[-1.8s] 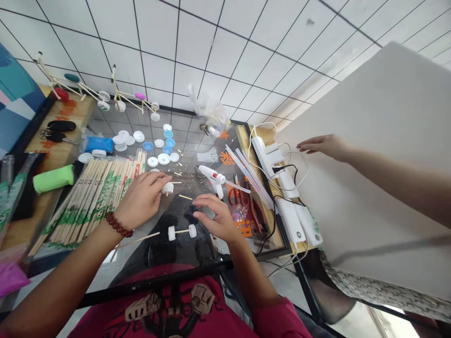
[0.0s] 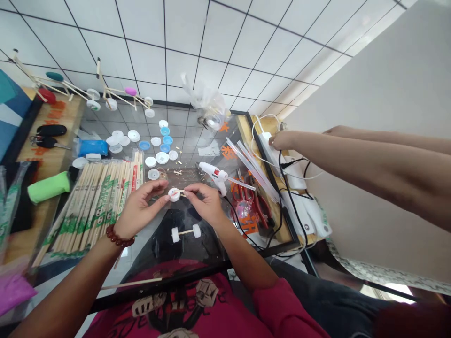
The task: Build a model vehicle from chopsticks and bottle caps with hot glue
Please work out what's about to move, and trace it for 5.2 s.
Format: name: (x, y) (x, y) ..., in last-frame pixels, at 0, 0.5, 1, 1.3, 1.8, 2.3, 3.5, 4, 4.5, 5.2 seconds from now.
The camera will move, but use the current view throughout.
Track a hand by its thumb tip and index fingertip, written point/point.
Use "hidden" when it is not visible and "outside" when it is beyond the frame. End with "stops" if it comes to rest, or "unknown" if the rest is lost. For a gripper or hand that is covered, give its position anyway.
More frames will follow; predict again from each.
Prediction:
white bottle-cap wheel with attached stick: (174, 194) (166, 191) (166, 194) (164, 190) (170, 196) (168, 196) (173, 201) (173, 201) (171, 199) (170, 198)
left hand: (172, 197)/(167, 185) (169, 193)/(168, 186) (170, 202)/(166, 187) (161, 202)/(167, 182) (168, 201)/(168, 195) (163, 200)/(168, 191) (169, 204)/(173, 198) (169, 204)/(173, 197) (168, 201)/(172, 194) (167, 200)/(172, 194)
right hand: (185, 191)/(183, 192) (186, 198)/(185, 193) (189, 198)/(187, 200) (188, 199)/(185, 200) (186, 201)/(186, 202) (187, 203)/(185, 205) (186, 194)/(185, 197) (186, 195)/(184, 198) (185, 193)/(182, 189) (185, 194)/(181, 192)

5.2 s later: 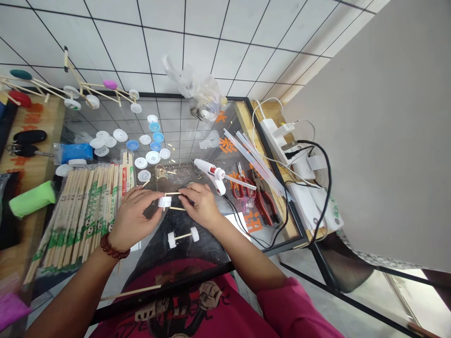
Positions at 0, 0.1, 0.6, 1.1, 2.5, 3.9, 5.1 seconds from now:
left hand: (160, 204)/(166, 197) (160, 205)/(166, 198) (161, 205)/(167, 198) (159, 204)/(165, 199) (158, 205)/(165, 193) (160, 206)/(163, 191) (168, 211)/(167, 198)
right hand: (180, 196)/(176, 193) (181, 196)/(176, 192) (181, 195)/(178, 195) (181, 196)/(178, 188) (186, 195)/(179, 190) (186, 204)/(182, 206) (180, 204)/(181, 195)

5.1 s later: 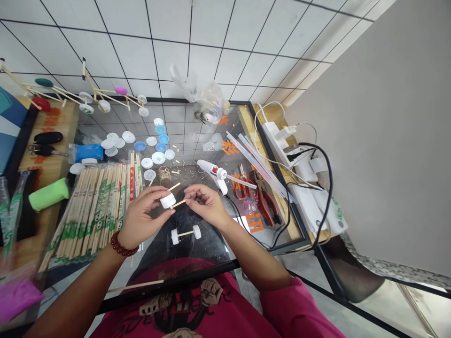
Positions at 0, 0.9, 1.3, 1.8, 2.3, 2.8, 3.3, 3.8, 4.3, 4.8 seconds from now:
short chopstick piece: (179, 204) (178, 204) (175, 219) stops
left hand: (172, 209)/(171, 195) (171, 208)/(169, 196) (169, 206)/(168, 197) (171, 208)/(173, 193) (173, 208)/(170, 191) (174, 211)/(175, 197) (175, 212)/(174, 197) (167, 198)/(174, 197) (169, 201)/(170, 190) (165, 196)/(165, 185)
right hand: (184, 201)/(184, 194) (183, 202)/(184, 193) (184, 204)/(180, 198) (180, 209)/(179, 188) (183, 205)/(184, 182) (185, 197)/(180, 198) (184, 199)/(179, 196) (183, 202)/(180, 198) (182, 202)/(181, 202) (186, 198)/(183, 190)

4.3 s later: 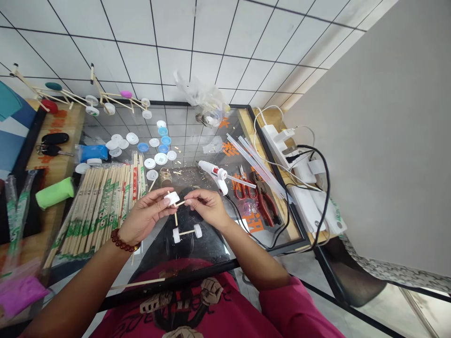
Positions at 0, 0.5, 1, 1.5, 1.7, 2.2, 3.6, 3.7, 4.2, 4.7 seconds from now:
white bottle-cap wheel with attached stick: (172, 199) (167, 195) (163, 194) (163, 193) (172, 194) (175, 194) (174, 192) stops
white hot glue gun: (214, 172) (214, 172) (214, 172) (213, 172) (213, 172) (217, 177) (204, 194) stops
left hand: (172, 200)/(173, 189) (168, 195)/(167, 185) (166, 199)/(165, 181) (158, 200)/(168, 185) (160, 196)/(170, 189) (175, 199)/(172, 191) (174, 198)/(169, 196) stops
right hand: (184, 201)/(183, 201) (187, 197)/(185, 189) (207, 204)/(205, 207) (210, 183)/(216, 174) (211, 179)/(211, 174) (214, 184)/(212, 179) (208, 200)/(205, 199) stops

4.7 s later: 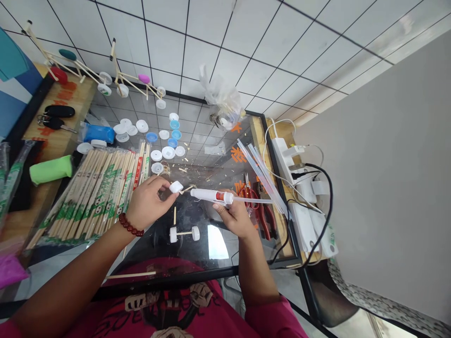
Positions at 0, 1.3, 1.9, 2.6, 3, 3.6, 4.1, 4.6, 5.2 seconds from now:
white bottle-cap wheel with attached stick: (176, 187) (176, 186) (180, 191) (165, 180) (170, 185) (171, 184) (173, 185) (176, 187) (177, 191)
white hot glue gun: (212, 196) (216, 203) (217, 208) (233, 178) (216, 160) (221, 161) stops
left hand: (175, 192)/(169, 189) (178, 190)/(171, 190) (178, 193)/(178, 195) (164, 185)/(157, 181) (168, 189)/(163, 185) (168, 190)/(166, 184) (170, 191)/(168, 183) (163, 191)/(172, 183) (169, 214)/(175, 222)
right hand: (214, 203)/(210, 200) (215, 210)/(211, 202) (213, 214)/(208, 203) (226, 186)/(223, 179) (217, 169)/(219, 162) (233, 185)/(241, 180) (195, 197)/(193, 187) (189, 199)/(187, 194) (195, 200)/(193, 202)

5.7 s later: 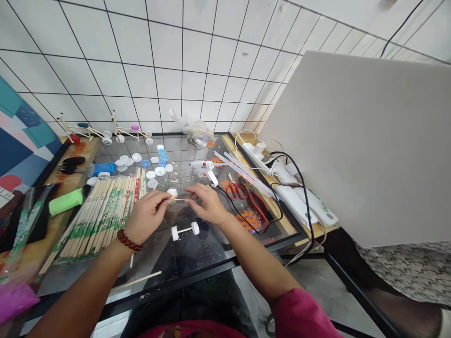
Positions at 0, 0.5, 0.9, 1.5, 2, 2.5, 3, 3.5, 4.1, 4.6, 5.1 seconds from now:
short chopstick piece: (176, 199) (178, 201) (203, 180) (196, 188) (196, 186) (189, 189) (187, 191) (184, 194) (184, 194) (185, 201) (182, 203)
left hand: (169, 199)/(173, 200) (175, 203)/(176, 203) (161, 192)/(158, 190) (169, 197)/(163, 187) (173, 198)/(170, 189) (166, 196)/(167, 193) (169, 199)/(168, 189) (169, 190)/(168, 185) (160, 198)/(159, 195) (160, 205)/(159, 203) (178, 247)/(181, 220)
right hand: (186, 200)/(183, 192) (188, 198)/(181, 199) (198, 187)/(200, 187) (200, 186)/(198, 189) (199, 186)/(196, 186) (191, 191)/(189, 188) (190, 191)/(188, 190) (191, 194)/(186, 193) (193, 195)/(187, 194) (191, 202)/(183, 201) (187, 202)/(181, 200)

